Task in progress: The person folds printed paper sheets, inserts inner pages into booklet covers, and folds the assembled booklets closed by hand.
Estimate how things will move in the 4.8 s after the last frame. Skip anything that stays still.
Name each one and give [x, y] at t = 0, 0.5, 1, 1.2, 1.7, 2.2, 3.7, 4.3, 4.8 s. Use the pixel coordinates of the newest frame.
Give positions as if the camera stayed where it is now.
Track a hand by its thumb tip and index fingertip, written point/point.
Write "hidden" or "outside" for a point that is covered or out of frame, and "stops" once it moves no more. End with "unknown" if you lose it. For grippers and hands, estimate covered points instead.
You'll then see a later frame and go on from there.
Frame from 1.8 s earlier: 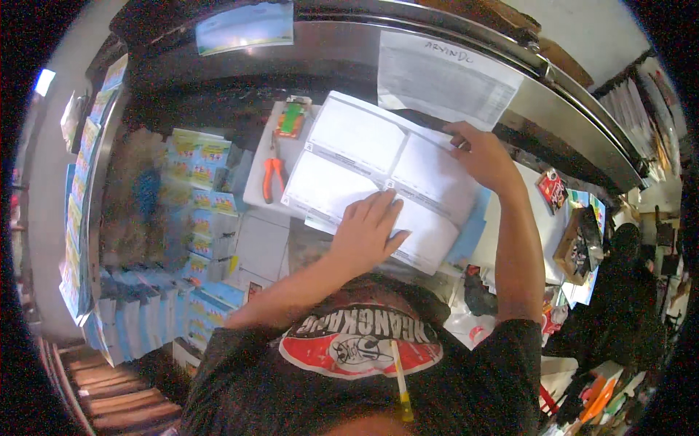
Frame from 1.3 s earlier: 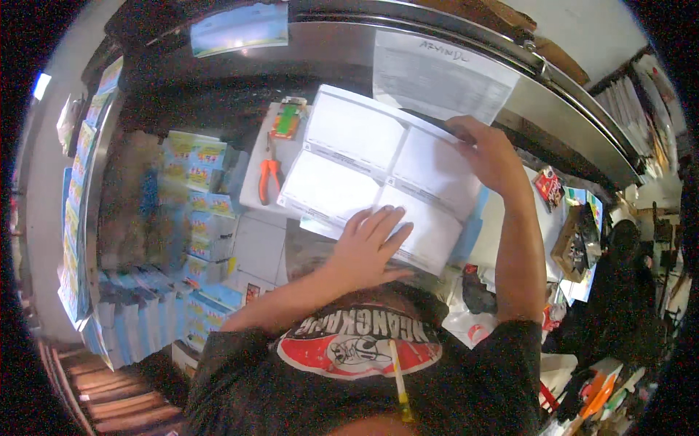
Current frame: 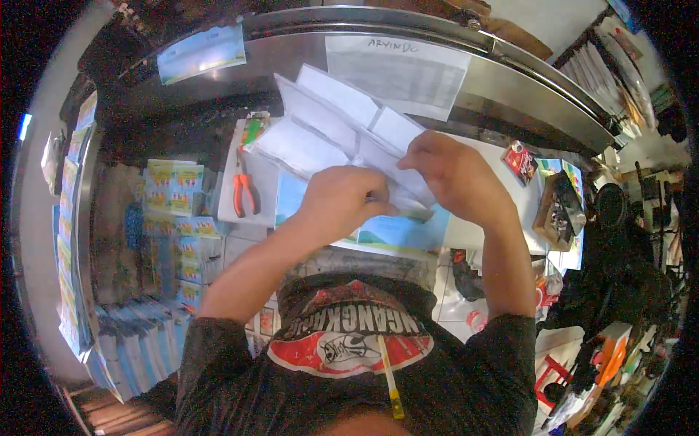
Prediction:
booklet with white form pages and illustrated blue cover: [352, 153] [353, 148] [353, 164] [353, 165] [356, 159] [352, 157] [292, 177] [204, 301] [215, 294]
second booklet with blue cover and white pages: [382, 229] [382, 229] [382, 229] [382, 229] [382, 229] [377, 245] hidden [350, 285] [350, 285]
left hand: [386, 209]/[379, 195] [390, 198]/[390, 183] [371, 236]/[385, 212] [386, 244]/[387, 211] [403, 224]/[398, 186] [395, 183]/[398, 151] [320, 158]/[298, 98] [163, 313]/[147, 297] [180, 321]/[162, 307]
right hand: [425, 173]/[407, 166] [421, 196]/[414, 185] [436, 142]/[439, 137] [436, 135]/[440, 130] [446, 137]/[448, 120] [424, 255]/[441, 237] [402, 131]/[394, 123] [283, 304]/[248, 224] [281, 287]/[268, 255]

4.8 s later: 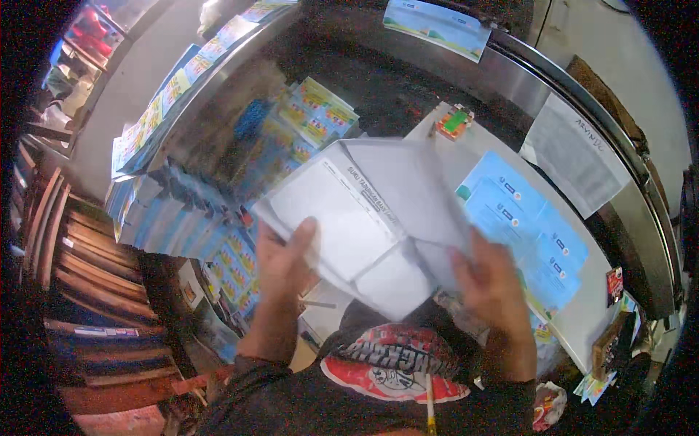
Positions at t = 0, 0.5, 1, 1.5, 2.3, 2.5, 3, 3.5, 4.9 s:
booklet with white form pages and illustrated blue cover: [377, 223] [432, 261] [461, 268] [457, 265] [468, 266] [471, 265] [491, 272] [501, 283] [504, 289]
left hand: [303, 220]/[287, 193] [384, 245]/[386, 213] [420, 270]/[427, 261] [425, 295]/[432, 283] [435, 306]/[447, 281] [423, 311]/[438, 284] [436, 312]/[446, 289] [437, 331]/[423, 320] [439, 320]/[431, 312]
right hand: [451, 261]/[456, 227] [522, 272]/[517, 239] [545, 247]/[556, 207] [469, 302]/[465, 266] [462, 314]/[466, 286] [463, 307]/[475, 287] [460, 318]/[476, 303] [465, 326]/[476, 313] [471, 338]/[479, 312]

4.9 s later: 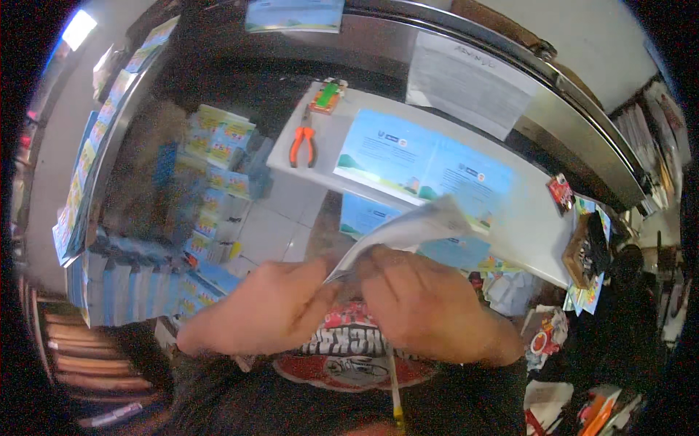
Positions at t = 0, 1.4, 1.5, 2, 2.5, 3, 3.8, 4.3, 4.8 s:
booklet with white form pages and illustrated blue cover: [393, 238] [384, 237] [383, 239] [396, 242] [382, 233] [378, 232] [373, 279] [368, 240] [346, 227]
left hand: [332, 292]/[322, 286] [332, 288]/[340, 257] [334, 290]/[342, 259] [337, 301]/[320, 294] [322, 275]/[327, 259] [330, 286]/[338, 265] [350, 287]/[362, 260] [315, 240]/[308, 215] [301, 209]/[295, 201]
right hand: [377, 300]/[372, 270] [370, 291]/[372, 264] [373, 293]/[374, 264] [369, 305]/[369, 277] [370, 284]/[376, 268] [383, 300]/[375, 261] [428, 311]/[427, 290] [447, 229]/[448, 201] [443, 192]/[463, 163]

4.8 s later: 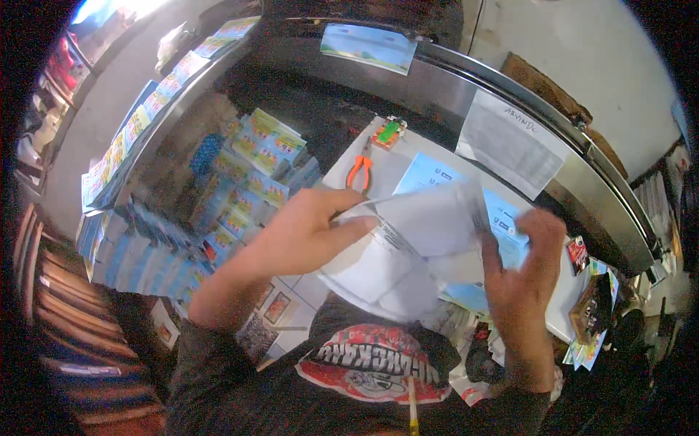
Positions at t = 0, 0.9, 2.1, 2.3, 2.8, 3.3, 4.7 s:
booklet with white form pages and illustrated blue cover: [404, 249] [415, 255] [375, 326] [368, 328] [377, 325] [374, 326] [367, 323]
left hand: [371, 226]/[362, 219] [374, 275]/[378, 257] [324, 281]/[337, 273] [330, 279]/[335, 276] [327, 264]/[341, 270] [328, 271]/[347, 271] [325, 263]/[334, 270]
right hand: [488, 232]/[508, 211] [391, 269]/[389, 267] [434, 307]/[421, 279] [378, 293]/[357, 268] [365, 284]/[365, 266] [378, 286]/[372, 268] [384, 285]/[368, 277]

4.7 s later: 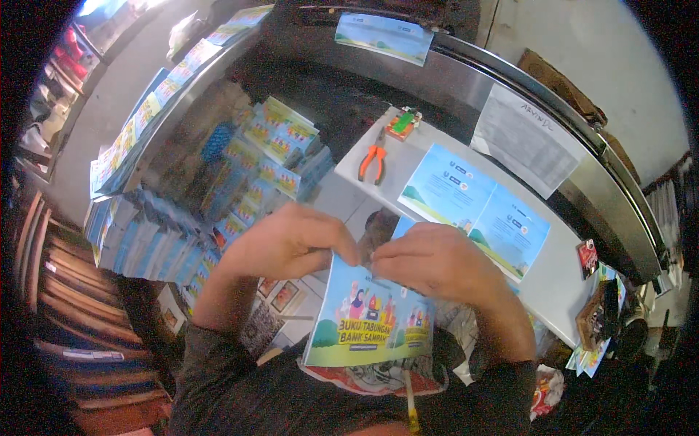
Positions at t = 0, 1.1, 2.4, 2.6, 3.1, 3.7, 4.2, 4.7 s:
booklet with white form pages and illustrated blue cover: [374, 316] [377, 310] [355, 241] [359, 229] [361, 234] [395, 245] [356, 261] [345, 204]
left hand: [335, 253]/[344, 260] [327, 255]/[343, 248] [330, 229]/[336, 213] [332, 233]/[339, 220] [331, 271]/[332, 234] [350, 280]/[356, 258] [304, 242]/[307, 222] [327, 125]/[347, 101]
right hand: [393, 279]/[378, 269] [384, 262]/[369, 251] [341, 259]/[360, 229] [340, 258]/[360, 232] [353, 249]/[364, 243] [363, 268]/[372, 264] [387, 296]/[399, 272] [341, 279]/[382, 202]

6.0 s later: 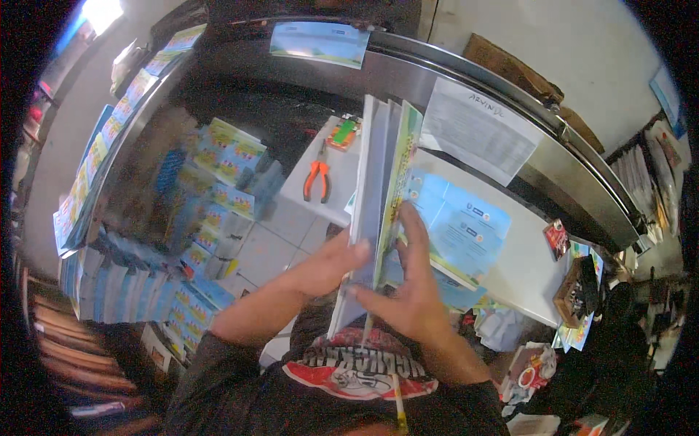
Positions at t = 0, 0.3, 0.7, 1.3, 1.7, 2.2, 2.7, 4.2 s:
booklet with white form pages and illustrated blue cover: [377, 213] [391, 214] [530, 14] [468, 86] stops
second booklet with blue cover and white pages: [453, 292] [453, 292] [453, 292] [410, 274] [429, 228] [430, 216] [447, 190] [521, 200]
left hand: [367, 242]/[388, 215] [321, 206]/[344, 206] [311, 232]/[305, 216] [352, 279]/[348, 271] [364, 202]/[359, 191] [399, 261]/[403, 232] [407, 276]/[420, 250] [390, 263]/[398, 244]
right hand: [357, 290]/[405, 206] [459, 236]/[457, 209] [559, 56]/[559, 22] [498, 210]/[507, 173] [427, 284]/[443, 237] [448, 236]/[443, 219] [465, 164]/[464, 153] [563, 197]/[566, 179]

